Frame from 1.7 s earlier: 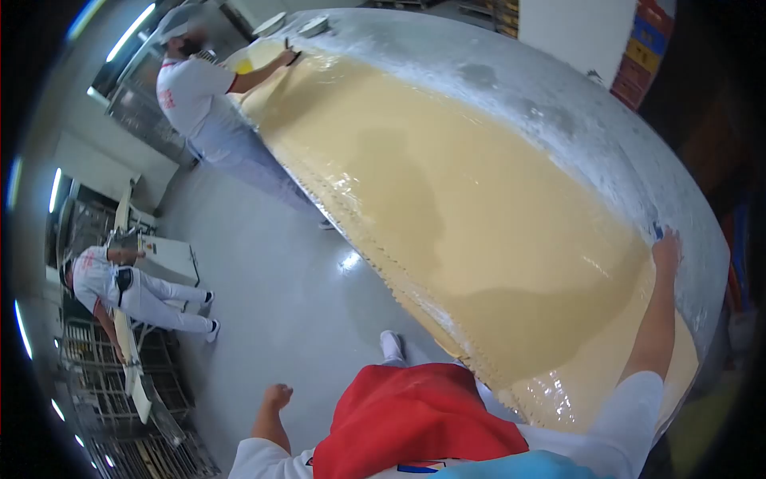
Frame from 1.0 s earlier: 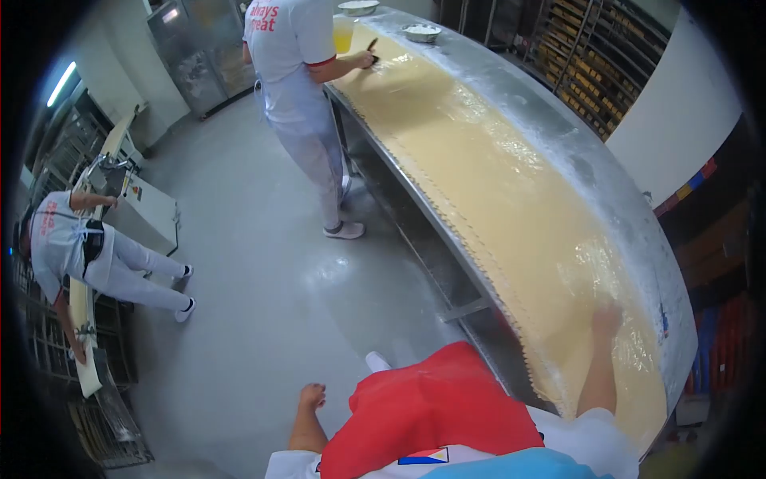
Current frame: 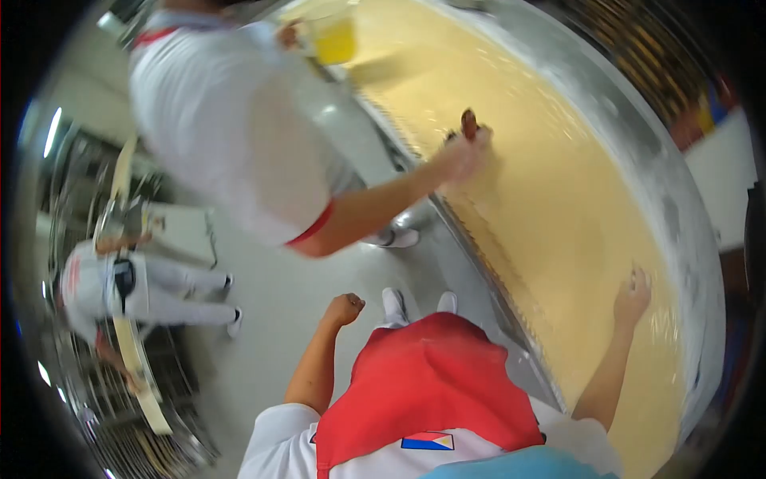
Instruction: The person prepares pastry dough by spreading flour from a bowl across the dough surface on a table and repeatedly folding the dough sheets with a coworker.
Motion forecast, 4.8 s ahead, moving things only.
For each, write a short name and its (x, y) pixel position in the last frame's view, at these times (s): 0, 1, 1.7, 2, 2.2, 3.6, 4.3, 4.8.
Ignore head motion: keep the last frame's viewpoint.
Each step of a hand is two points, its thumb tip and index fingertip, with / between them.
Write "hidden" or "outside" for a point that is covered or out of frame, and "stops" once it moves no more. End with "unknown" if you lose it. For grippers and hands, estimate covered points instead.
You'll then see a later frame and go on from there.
metal bowl of flour: outside outside outside outside outside (500, 4) (630, 417) outside
left hand: (364, 302)/(358, 305) (332, 288)/(333, 284) (454, 248)/(453, 252) (495, 149)/(498, 154) (475, 54)/(478, 59) (482, 19)/(475, 15) (613, 392)/(625, 382) (627, 475)/(636, 465)
right hand: (632, 278)/(635, 264) (564, 363)/(571, 353) (560, 401)/(569, 395) (554, 411)/(564, 404) (555, 421)/(568, 415) (307, 424)/(316, 437) (640, 406)/(658, 405) (645, 467)/(651, 463)

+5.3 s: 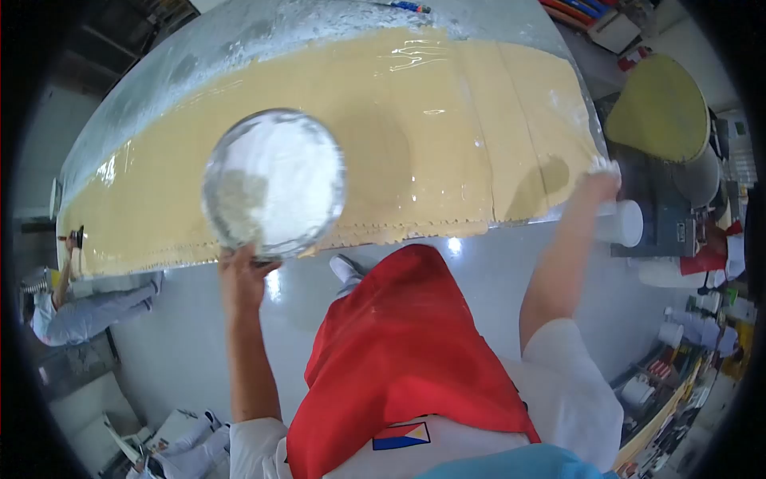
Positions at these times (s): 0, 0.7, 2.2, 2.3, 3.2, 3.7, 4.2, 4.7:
metal bowl of flour: (274, 184) (264, 247) (189, 238) (203, 227) (119, 217) (125, 246) (114, 233) (85, 240)
left hand: (250, 244)/(245, 227) (251, 302)/(244, 282) (180, 284)/(178, 270) (190, 268)/(189, 250) (120, 250)/(123, 242) (119, 280)/(121, 270) (129, 237)/(132, 217) (90, 261)/(92, 253)
right hand: (580, 164)/(581, 167) (417, 144)/(401, 121) (359, 119)/(352, 104) (293, 163)/(277, 136) (266, 152)/(270, 147) (208, 150)/(203, 136) (148, 200)/(152, 184) (166, 190)/(170, 181)

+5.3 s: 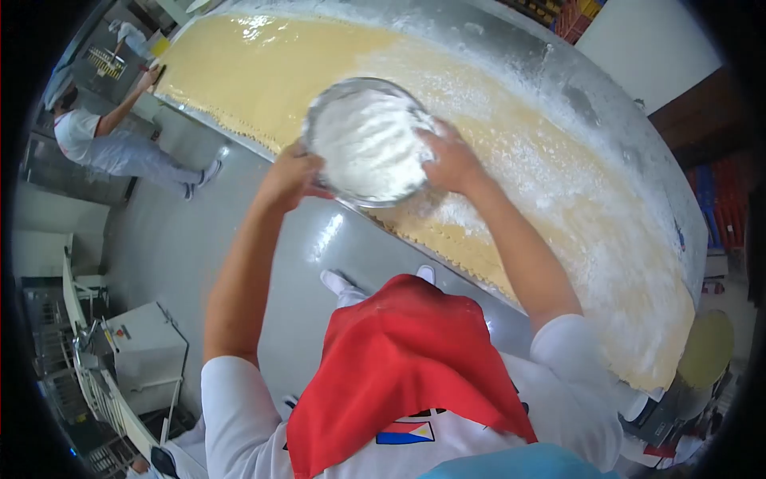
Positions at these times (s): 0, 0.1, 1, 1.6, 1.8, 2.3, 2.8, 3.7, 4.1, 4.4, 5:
metal bowl of flour: (371, 141) (385, 137) (226, 83) (231, 82) (250, 71) (200, 65) (159, 87) (186, 52) (159, 58) (159, 61) (172, 47)
left hand: (324, 159)/(327, 145) (343, 153)/(349, 137) (200, 109)/(205, 104) (206, 98)/(215, 90) (229, 87)/(241, 77) (185, 81)/(194, 71) (140, 105)/(145, 101) (176, 63)/(186, 55) (145, 72)/(150, 69) (143, 72)/(147, 69) (165, 56)/(174, 49)
right hand: (423, 161)/(420, 125) (410, 155)/(413, 121) (376, 112)/(377, 111) (262, 85)/(269, 62) (257, 82)/(273, 66) (373, 88)/(374, 84) (326, 51)/(328, 53) (256, 34)/(258, 31) (233, 42)/(235, 42) (213, 42)/(212, 33) (197, 34)/(200, 34)

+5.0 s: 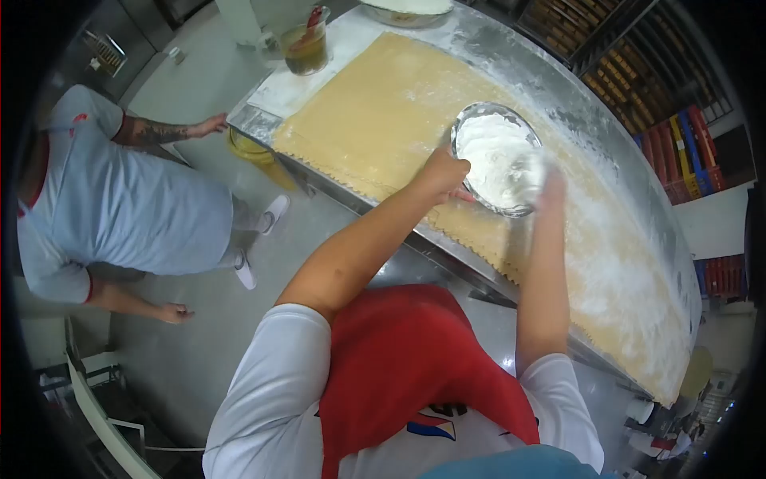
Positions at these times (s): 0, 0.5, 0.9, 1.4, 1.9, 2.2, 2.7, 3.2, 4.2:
metal bowl of flour: (497, 158) (292, 106) (264, 138) (301, 140) (419, 194) (577, 178) (615, 200) hidden hidden
left hand: (468, 168)/(465, 146) (260, 145)/(258, 133) (234, 181)/(233, 171) (256, 181)/(257, 171) (393, 237)/(393, 222) (559, 204)/(539, 184) (604, 222)/(591, 201) (628, 357)/(639, 332) (600, 469)/(598, 469)
right hand: (546, 165)/(536, 159) (480, 146)/(478, 144) (446, 110)/(444, 97) (505, 202)/(524, 172) (536, 445)/(549, 439) (529, 443)/(527, 441) outside (613, 433)/(627, 420) outside

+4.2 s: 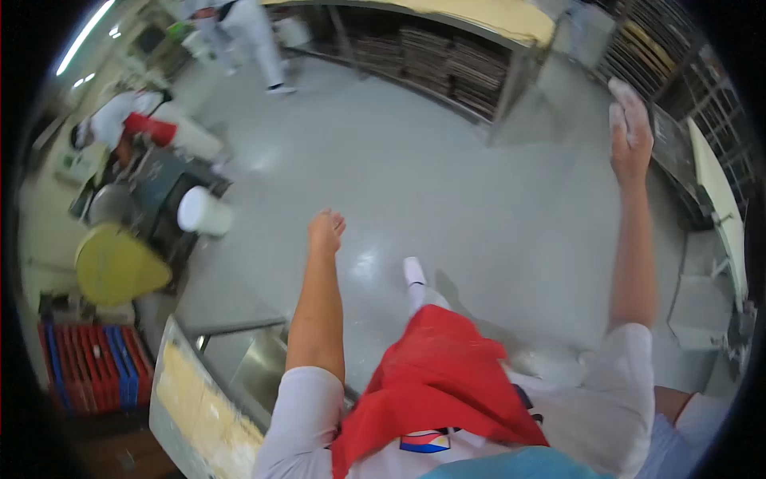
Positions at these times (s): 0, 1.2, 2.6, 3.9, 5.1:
long dough sheet with ragged end: (443, 12) (443, 12) (399, 28) (360, 28) (360, 28)
left hand: (333, 213)/(338, 211) (405, 37)/(406, 38) outside (247, 19)/(246, 22) (236, 15)/(236, 17)
right hand: (617, 111)/(617, 89) (483, 153)/(499, 153) (444, 8)/(446, 15) outside outside

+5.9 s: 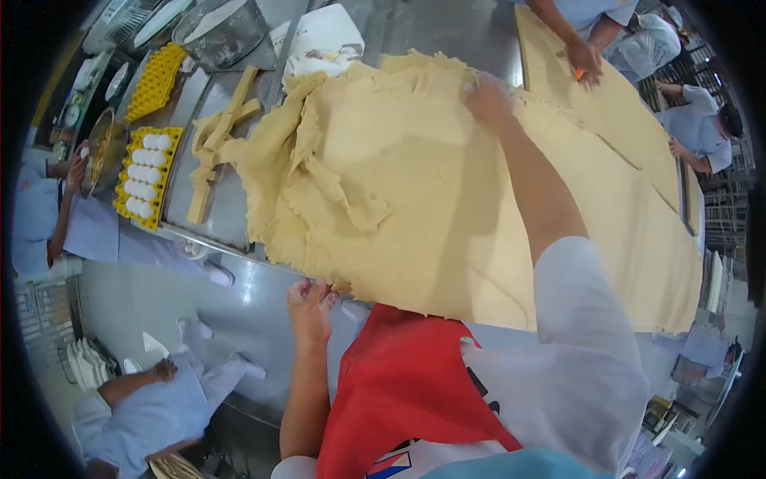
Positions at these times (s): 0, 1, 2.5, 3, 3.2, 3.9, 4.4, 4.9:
long dough sheet with ragged end: (437, 198) (430, 190) (391, 181) (392, 193) (404, 212) (437, 260) (474, 215) (474, 202)
left hand: (320, 280)/(310, 280) (340, 279)/(344, 285) (343, 294)/(345, 288) (347, 292)/(348, 284) (349, 291)/(350, 280) (363, 300)/(368, 293) (398, 288)/(404, 289) (398, 284)/(397, 274)
right hand: (468, 85)/(477, 70) (451, 86)/(447, 67) (368, 10)/(371, 12) (349, 29)/(350, 31) (420, 71)/(419, 62) unknown

